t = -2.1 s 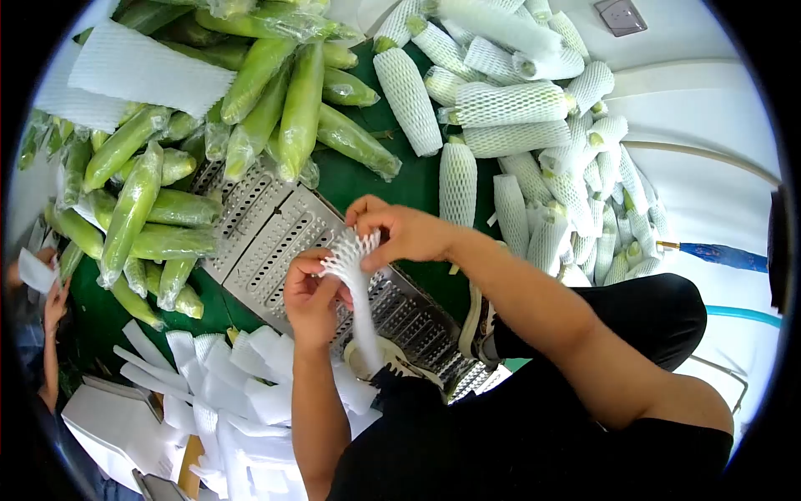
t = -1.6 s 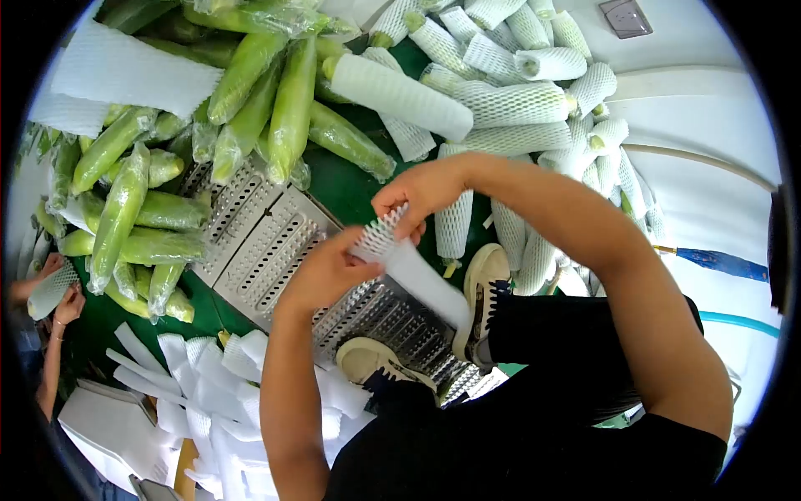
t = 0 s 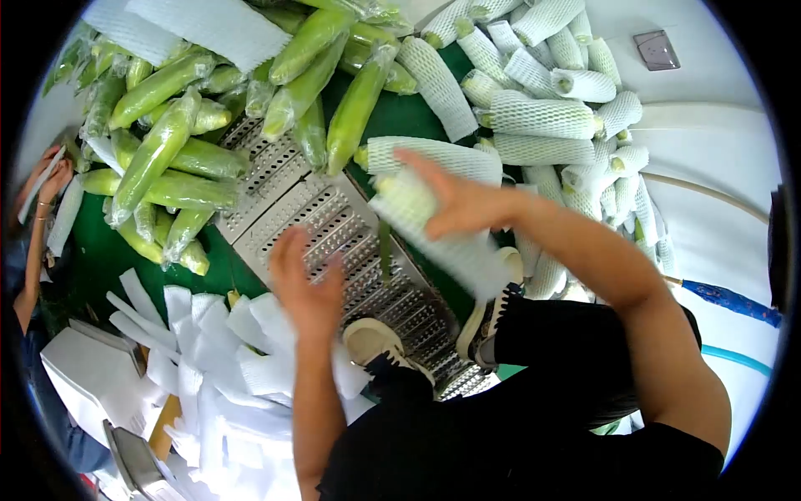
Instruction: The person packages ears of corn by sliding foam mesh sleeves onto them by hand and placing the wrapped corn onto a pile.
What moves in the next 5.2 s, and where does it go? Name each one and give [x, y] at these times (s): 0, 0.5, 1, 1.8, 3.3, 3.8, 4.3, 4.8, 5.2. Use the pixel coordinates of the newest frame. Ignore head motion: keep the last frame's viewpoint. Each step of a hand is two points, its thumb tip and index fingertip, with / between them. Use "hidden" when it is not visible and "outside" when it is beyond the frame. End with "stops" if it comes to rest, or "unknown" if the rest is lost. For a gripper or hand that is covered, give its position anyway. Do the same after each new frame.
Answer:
white foam mesh sleeve: [441, 235] [466, 69] stops
plastic-wrapped ear of corn: [428, 223] [466, 69] stops
white foam mesh sleeve: hidden [283, 333] [310, 348] [448, 51] [244, 353] [239, 354] [255, 325] [359, 239] hidden
plastic-wrapped ear of corn: hidden hidden hidden hidden [238, 316] [236, 320] [254, 323] [350, 253] hidden
left hand: [328, 255]/[303, 232] [292, 331]/[273, 310] [279, 307]/[269, 311] [404, 67]/[405, 66] [237, 322]/[225, 318] [213, 344]/[211, 327] [215, 320]/[214, 312] [298, 283]/[299, 254] [303, 326]/[295, 299]
right hand: [435, 232]/[400, 151] [358, 291]/[333, 264] [315, 342]/[290, 316] [441, 65]/[426, 64] [226, 291]/[230, 290] [234, 288]/[236, 292] [242, 273]/[247, 283] [314, 275]/[298, 255] [365, 211]/[360, 193]

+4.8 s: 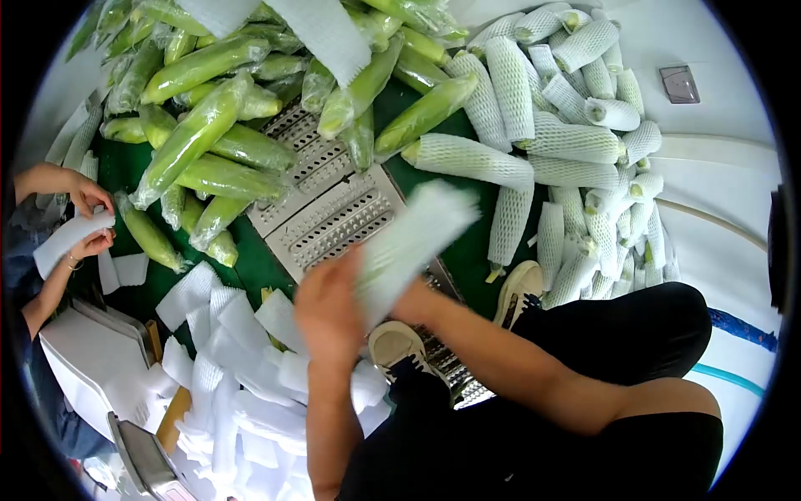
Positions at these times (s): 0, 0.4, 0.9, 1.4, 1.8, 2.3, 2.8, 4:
white foam mesh sleeve: hidden [335, 324] [410, 334] [508, 190] [449, 56] [404, 211] [350, 199] hidden
plastic-wrapped ear of corn: [425, 115] [425, 115] [425, 115] [425, 115] [398, 144] [362, 183] [329, 223] hidden
left hand: [349, 283]/[354, 254] [336, 326]/[330, 298] [366, 270]/[354, 268] [473, 134]/[473, 130] [421, 82]/[409, 78] [351, 143]/[357, 143] [361, 160]/[329, 134] [369, 301]/[342, 266]
right hand: [358, 276]/[342, 255] [419, 217]/[414, 199] [405, 286]/[374, 253] [524, 116]/[530, 121] [469, 71]/[467, 77] [425, 104]/[427, 101] [374, 159]/[379, 142] [374, 314]/[366, 268]

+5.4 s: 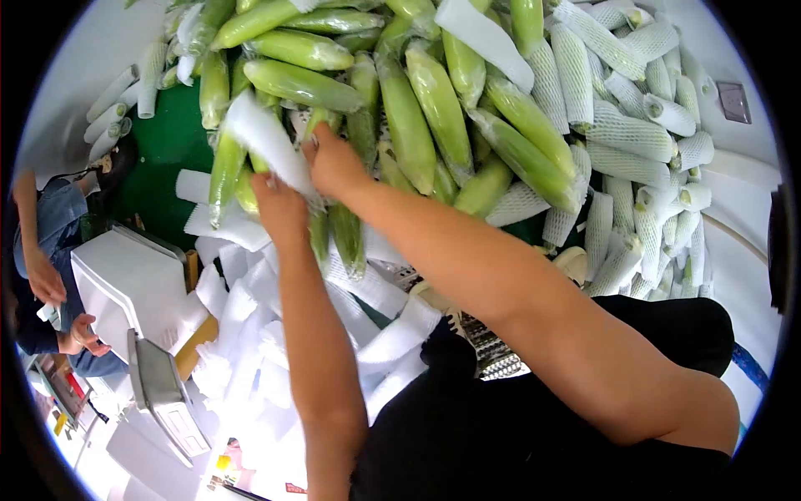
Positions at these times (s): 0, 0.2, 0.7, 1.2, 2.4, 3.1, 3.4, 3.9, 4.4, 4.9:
white foam mesh sleeve: [269, 144] [250, 272] [359, 317] hidden hidden hidden hidden hidden hidden hidden
white foam mesh sleeve: hidden hidden hidden hidden [350, 360] [356, 270] [353, 305] [446, 243] hidden hidden
plastic-wrapped ear of corn: [347, 232] [347, 232] [347, 232] [347, 232] [347, 232] [347, 232] [350, 260] [452, 244] hidden hidden
white foam mesh sleeve: hidden hidden hidden hidden hidden hidden hidden hidden [372, 280] [381, 341]
left hand: [280, 175]/[275, 180] [285, 263]/[275, 258] [347, 302]/[325, 300] [330, 281]/[312, 271] [358, 309]/[352, 296] [324, 236]/[328, 227] [315, 257]/[328, 247] [350, 225]/[334, 206] [372, 305]/[359, 285] [367, 279]/[370, 280]
right hand: [305, 143]/[316, 138] [295, 222]/[305, 220] [344, 284]/[334, 286] [514, 137]/[486, 128] [358, 309]/[364, 295] [360, 225]/[359, 228] [372, 239]/[370, 256] [426, 204]/[392, 204] [393, 256]/[387, 210] [399, 276]/[409, 268]

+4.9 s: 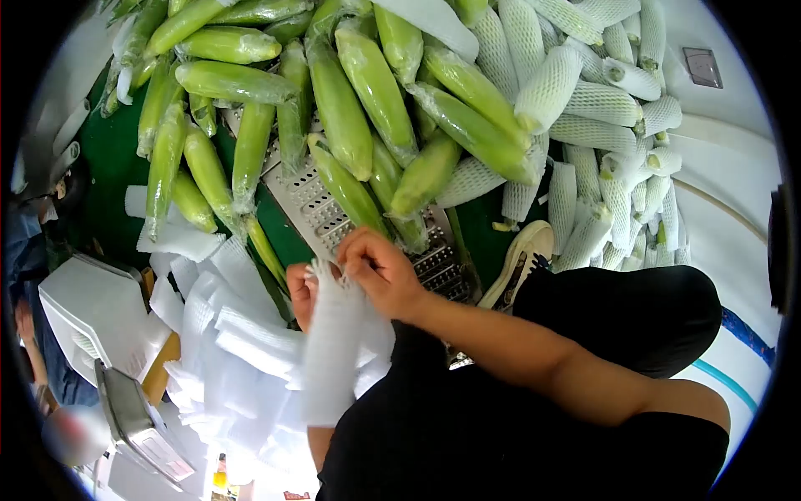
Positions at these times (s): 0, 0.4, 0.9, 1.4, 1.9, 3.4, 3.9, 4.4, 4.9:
white foam mesh sleeve: [332, 344] [383, 307] [343, 298] [312, 285] [377, 257] [325, 268] hidden hidden hidden
plastic-wrapped ear of corn: [347, 185] [347, 185] [347, 185] [347, 185] [312, 184] [331, 277] hidden hidden hidden
white foam mesh sleeve: hidden hidden hidden hidden hidden hidden hidden [345, 272] [489, 324]
left hand: [309, 279]/[314, 280] [373, 313]/[364, 300] [316, 296]/[318, 281] [290, 253]/[285, 247] [292, 233]/[299, 224] [271, 232]/[275, 220] [343, 195]/[321, 179] [325, 240]/[310, 203] [437, 297]/[416, 251]
right hand: [342, 272]/[351, 262] [399, 292]/[403, 281] [337, 248]/[336, 249] [333, 239]/[333, 237] [348, 207]/[343, 224] [319, 186]/[301, 203] [610, 73]/[575, 40] [289, 149]/[290, 132] [450, 285]/[424, 263]

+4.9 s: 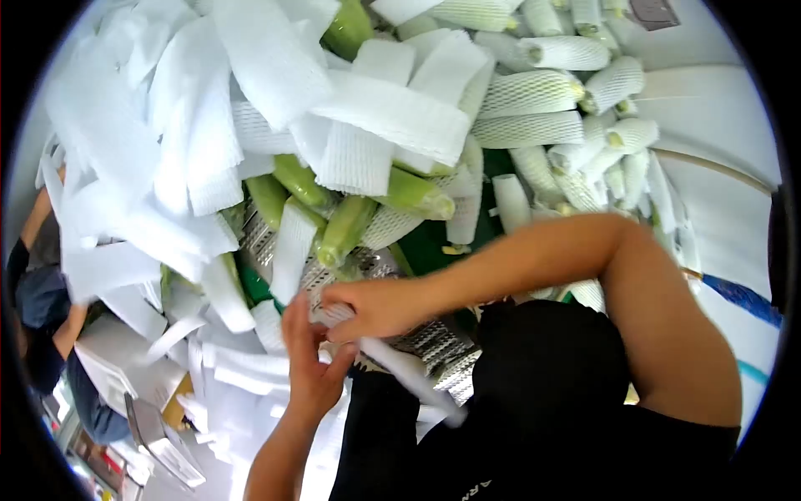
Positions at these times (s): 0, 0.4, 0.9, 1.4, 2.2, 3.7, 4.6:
white foam mesh sleeve: [390, 361] [433, 373] [363, 301] [426, 359] [413, 306] hidden hidden
plastic-wrapped ear of corn: [317, 231] [317, 231] [317, 231] [364, 302] [385, 276] hidden hidden
white foam mesh sleeve: hidden hidden hidden hidden hidden [430, 320] [391, 320]
left hand: [343, 338]/[315, 303] [396, 342]/[387, 322] [336, 299]/[331, 286] [374, 331]/[377, 326] [301, 303]/[292, 292] [385, 304]/[380, 290] [312, 325]/[318, 294]
right hand: [329, 333]/[325, 312] [408, 334]/[398, 323] [366, 276]/[361, 270] [397, 321]/[393, 324] [385, 268]/[361, 234] [379, 276]/[385, 271] [330, 276]/[329, 263]

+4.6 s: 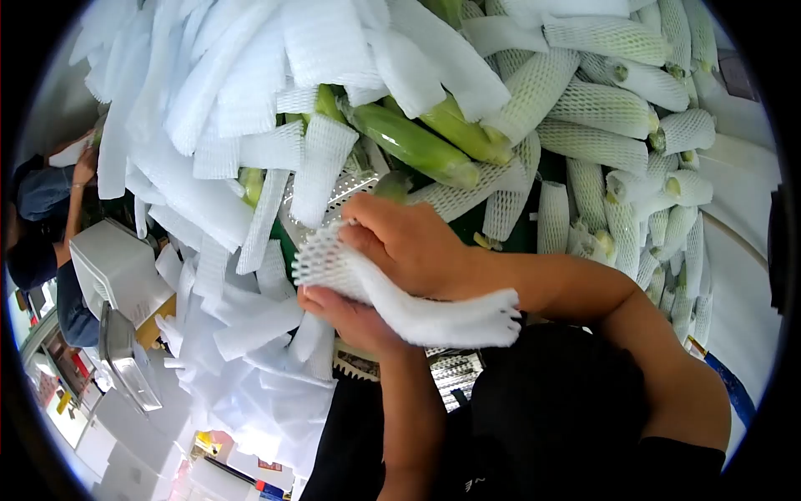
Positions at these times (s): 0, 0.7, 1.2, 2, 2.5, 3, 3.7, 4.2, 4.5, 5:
white foam mesh sleeve: [400, 298] [362, 217] hidden hidden hidden hidden hidden hidden hidden hidden
plastic-wrapped ear of corn: [388, 194] [351, 237] hidden hidden hidden hidden hidden hidden hidden hidden
white foam mesh sleeve: hidden hidden hidden [454, 233] [409, 272] [439, 257] [309, 250] [365, 230] [403, 222] [353, 225]
plastic-wrapped ear of corn: hidden hidden hidden hidden [357, 113] [357, 113] [357, 113] [392, 172] [407, 190] [363, 212]
left hand: [314, 279]/[330, 247] [360, 204]/[349, 191] [432, 182]/[420, 166] [440, 211]/[402, 169] [402, 209]/[392, 206] [401, 209]/[403, 193] [339, 186]/[345, 157] [361, 187]/[377, 170] [353, 184]/[368, 179] [341, 199]/[353, 180]
right hand: [349, 231]/[352, 216] [378, 167]/[375, 154] [646, 71]/[618, 52] [450, 200]/[435, 157] [407, 233]/[397, 181] [402, 183]/[394, 150] [351, 149]/[357, 146] [430, 156]/[428, 147] [419, 154]/[418, 158] [394, 169]/[397, 173]

